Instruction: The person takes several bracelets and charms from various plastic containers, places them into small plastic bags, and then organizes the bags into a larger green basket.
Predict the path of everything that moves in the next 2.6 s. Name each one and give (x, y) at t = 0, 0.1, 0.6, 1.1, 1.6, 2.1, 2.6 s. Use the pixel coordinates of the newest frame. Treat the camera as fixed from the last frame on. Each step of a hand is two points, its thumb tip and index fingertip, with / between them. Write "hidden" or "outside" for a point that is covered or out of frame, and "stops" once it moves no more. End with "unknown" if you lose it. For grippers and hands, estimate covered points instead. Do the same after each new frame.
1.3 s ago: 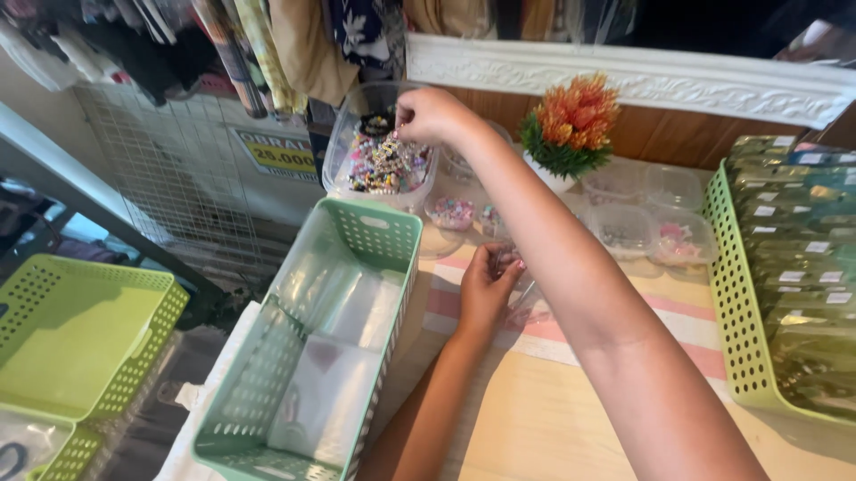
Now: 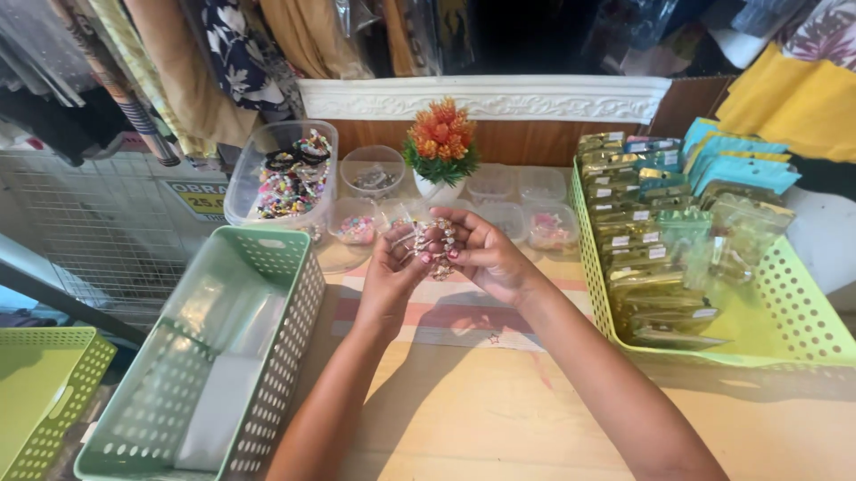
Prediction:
pink and gold beaded bracelets: (433, 247) (430, 246) (439, 259) (446, 271) (442, 259) (487, 244) (487, 270)
small clear plastic bag: (417, 235) (420, 227) (428, 241) (434, 257) (425, 260) (459, 286) (466, 293)
left hand: (426, 256)/(411, 228) (426, 256)/(410, 228) (430, 256)/(417, 229) (432, 264)/(427, 239) (410, 248)/(422, 234) (450, 285)/(454, 268) (456, 281)/(467, 265)
right hand: (451, 255)/(435, 212) (452, 252)/(433, 214) (443, 254)/(442, 232) (441, 245)/(438, 236) (454, 255)/(438, 223) (501, 242)/(476, 225) (494, 259)/(480, 254)

